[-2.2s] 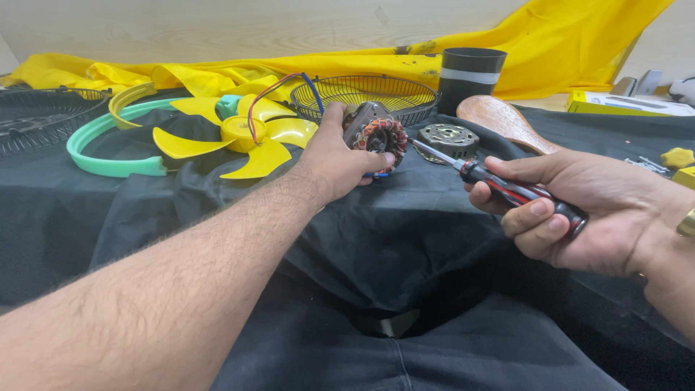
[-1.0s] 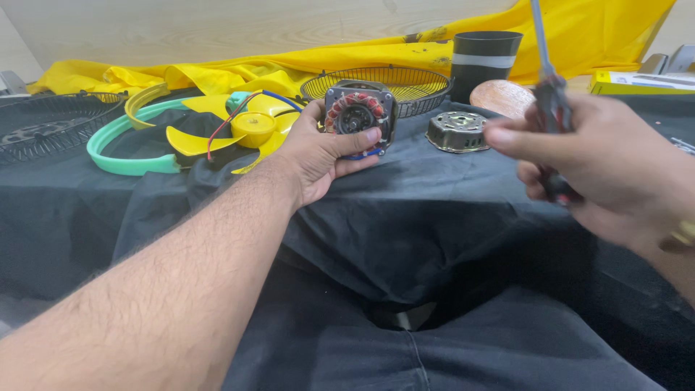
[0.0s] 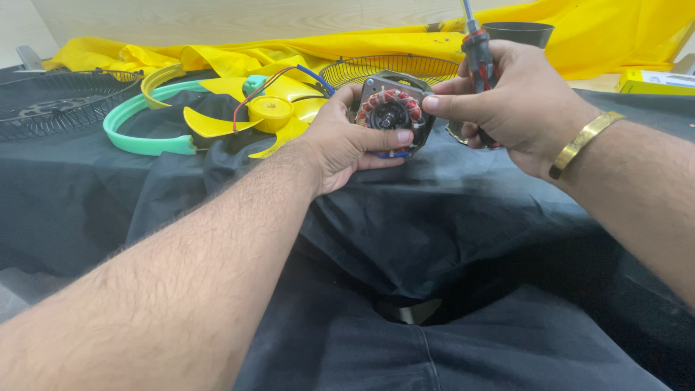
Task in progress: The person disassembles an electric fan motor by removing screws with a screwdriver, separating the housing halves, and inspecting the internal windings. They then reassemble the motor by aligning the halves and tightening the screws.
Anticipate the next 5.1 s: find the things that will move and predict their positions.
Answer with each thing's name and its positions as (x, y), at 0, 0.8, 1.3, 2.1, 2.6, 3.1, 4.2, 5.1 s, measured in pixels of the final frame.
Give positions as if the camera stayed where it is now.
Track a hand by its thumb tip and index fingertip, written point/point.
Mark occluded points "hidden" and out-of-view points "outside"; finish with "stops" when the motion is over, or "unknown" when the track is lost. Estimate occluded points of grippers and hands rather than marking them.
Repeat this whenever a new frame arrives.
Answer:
fan motor with copper windings: (393, 111) (439, 122) (488, 100) (474, 102) (427, 101) (429, 101) (366, 83) (347, 86)
red and black screwdriver: (478, 56) (500, 101) (537, 114) (538, 98) (522, 91) (513, 95) (454, 37) (537, 122)
left hand: (406, 140)/(378, 89) (402, 103)/(381, 80) (391, 129)/(340, 66) (484, 85)/(460, 85) (396, 67)/(430, 77) (390, 70)/(427, 85) (341, 83)/(391, 74) (316, 88)/(357, 77)
right hand: (430, 105)/(448, 89) (463, 111)/(466, 111) (531, 75)/(515, 81) (516, 74)/(508, 84) (488, 103)/(503, 94) (471, 115)/(492, 101) (413, 73)/(420, 61) (548, 141)/(566, 102)

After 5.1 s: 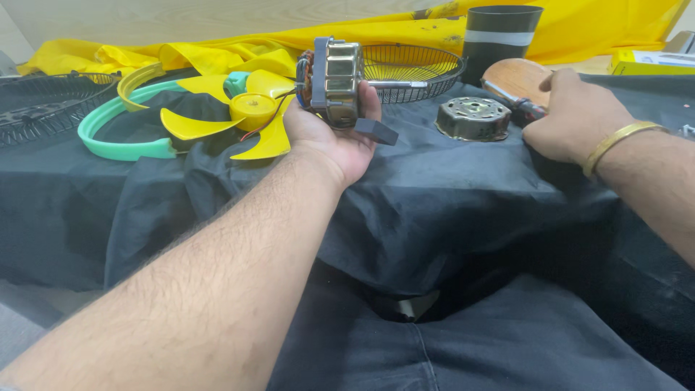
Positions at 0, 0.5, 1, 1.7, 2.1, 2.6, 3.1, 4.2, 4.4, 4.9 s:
fan motor with copper windings: (331, 81) (337, 77) (333, 74) (368, 67) (394, 70) (405, 73) (415, 75) (429, 76) (427, 74) (419, 78)
red and black screwdriver: (523, 109) (544, 142) hidden hidden hidden hidden hidden hidden hidden hidden
metal motor housing cover: (474, 118) (457, 119) (444, 61) (411, 81) (392, 107) (407, 106) (443, 89) (457, 92) (451, 93) (435, 92)
left hand: (300, 85)/(341, 72) (316, 88)/(364, 70) (323, 86)/(356, 69) (333, 75)/(383, 69) (359, 72)/(390, 79) (369, 64)/(408, 85) (372, 45)/(420, 69) (417, 73)/(412, 74) (414, 73)/(411, 73) (390, 65)/(415, 72)
right hand: (536, 128)/(551, 87) (455, 132)/(458, 102) (498, 15)/(457, 32) (493, 27)/(437, 35) (475, 59)/(440, 43) (459, 80)/(438, 68) (484, 58)/(456, 72) (496, 44)/(461, 83) (497, 41)/(466, 66) (496, 60)/(453, 80)

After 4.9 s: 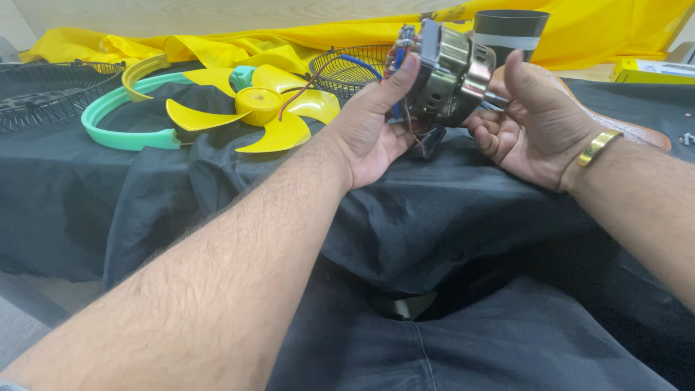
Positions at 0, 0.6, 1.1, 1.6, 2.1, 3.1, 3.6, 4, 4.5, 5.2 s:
fan motor with copper windings: (431, 76) (426, 77) (408, 78) (424, 81) (430, 77) (463, 66) (486, 67) (480, 62) (484, 61) (476, 70)
metal motor housing cover: (472, 85) (487, 79) (528, 84) (507, 90) (491, 91) (511, 85) (540, 71) (550, 41) (605, 14) (481, 26)
left hand: (404, 61)/(426, 71) (396, 54)/(421, 71) (404, 67)/(383, 71) (438, 93)/(409, 63) (429, 65)/(376, 65) (468, 55)/(428, 47) (462, 55)/(433, 54) (457, 65)/(426, 67) (458, 66)/(425, 68) (452, 76)/(431, 60)
right hand: (511, 61)/(464, 80) (502, 68)/(462, 68) (518, 71)/(504, 72) (497, 107)/(496, 62) (477, 103)/(469, 67) (496, 105)/(477, 58) (501, 112)/(482, 50) (550, 81)/(530, 31) (560, 42)/(571, 19) (483, 55)/(493, 38)

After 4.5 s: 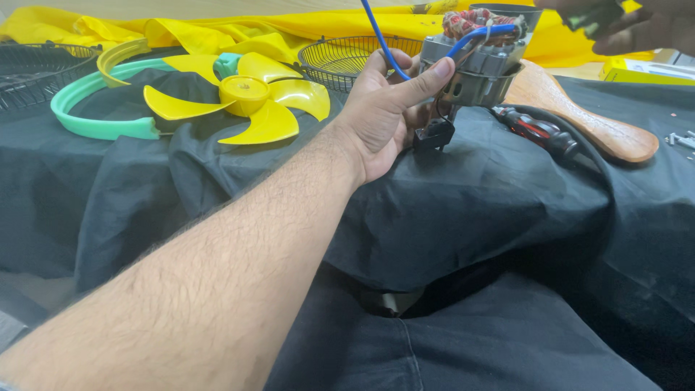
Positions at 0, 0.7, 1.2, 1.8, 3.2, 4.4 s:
metal motor housing cover: (592, 15) (472, 23) (481, 21) (474, 21) (465, 19) (472, 17)
left hand: (449, 62)/(417, 64) (444, 73)/(422, 56) (452, 67)/(423, 60) (445, 73)/(420, 59) (446, 78)/(414, 65) (442, 60)/(414, 64)
right hand: (548, 42)/(560, 19) (474, 52)/(484, 35) (488, 47)/(490, 25) (487, 44)/(487, 37) (482, 41)/(482, 30) (461, 90)/(476, 3)

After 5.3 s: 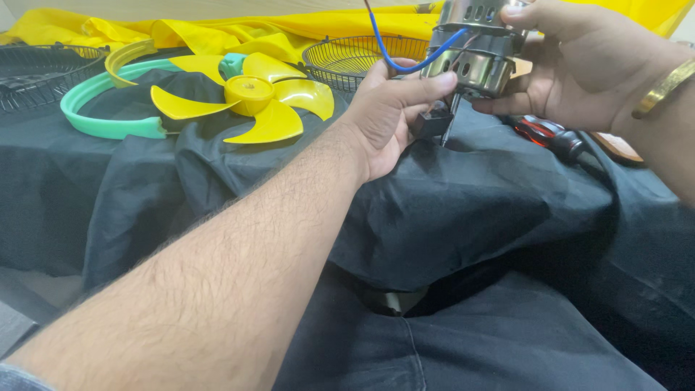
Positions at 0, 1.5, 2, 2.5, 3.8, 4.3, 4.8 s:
fan motor with copper windings: (474, 56) (471, 98) (480, 95) (478, 102) stops
metal motor housing cover: (483, 13) (509, 75) (512, 78) (515, 82) (500, 26) (492, 64) (491, 68)
left hand: (452, 81)/(426, 56) (430, 85)/(436, 96) (460, 100)/(453, 94) (395, 65)/(391, 82) (432, 84)/(415, 77) (437, 84)/(417, 76) (454, 112)/(452, 56)
right hand: (510, 12)/(486, 15) (536, 59)/(499, 69) (533, 63)/(505, 71) (534, 64)/(514, 76) (507, 32)/(526, 16) (493, 88)/(519, 51) (502, 100)/(531, 53)

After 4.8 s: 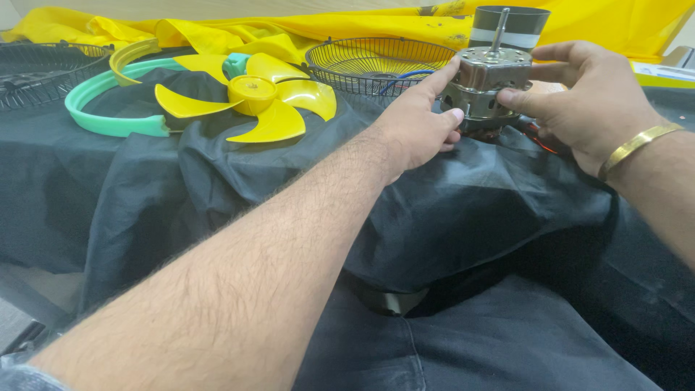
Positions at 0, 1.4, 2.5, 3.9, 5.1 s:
fan motor with copper windings: (483, 111) (483, 111) (502, 99) (455, 81) (459, 86)
metal motor housing cover: (494, 70) (494, 51) (661, 62) (490, 97) (486, 91)
left hand: (457, 113)/(456, 56) (455, 125)/(463, 65) (497, 139)/(476, 76) (455, 55)/(415, 68) (468, 70)/(415, 70)
right hand: (505, 101)/(535, 54) (503, 97)/(521, 58) outside/(605, 79) (479, 131)/(513, 65) (478, 135)/(510, 62)

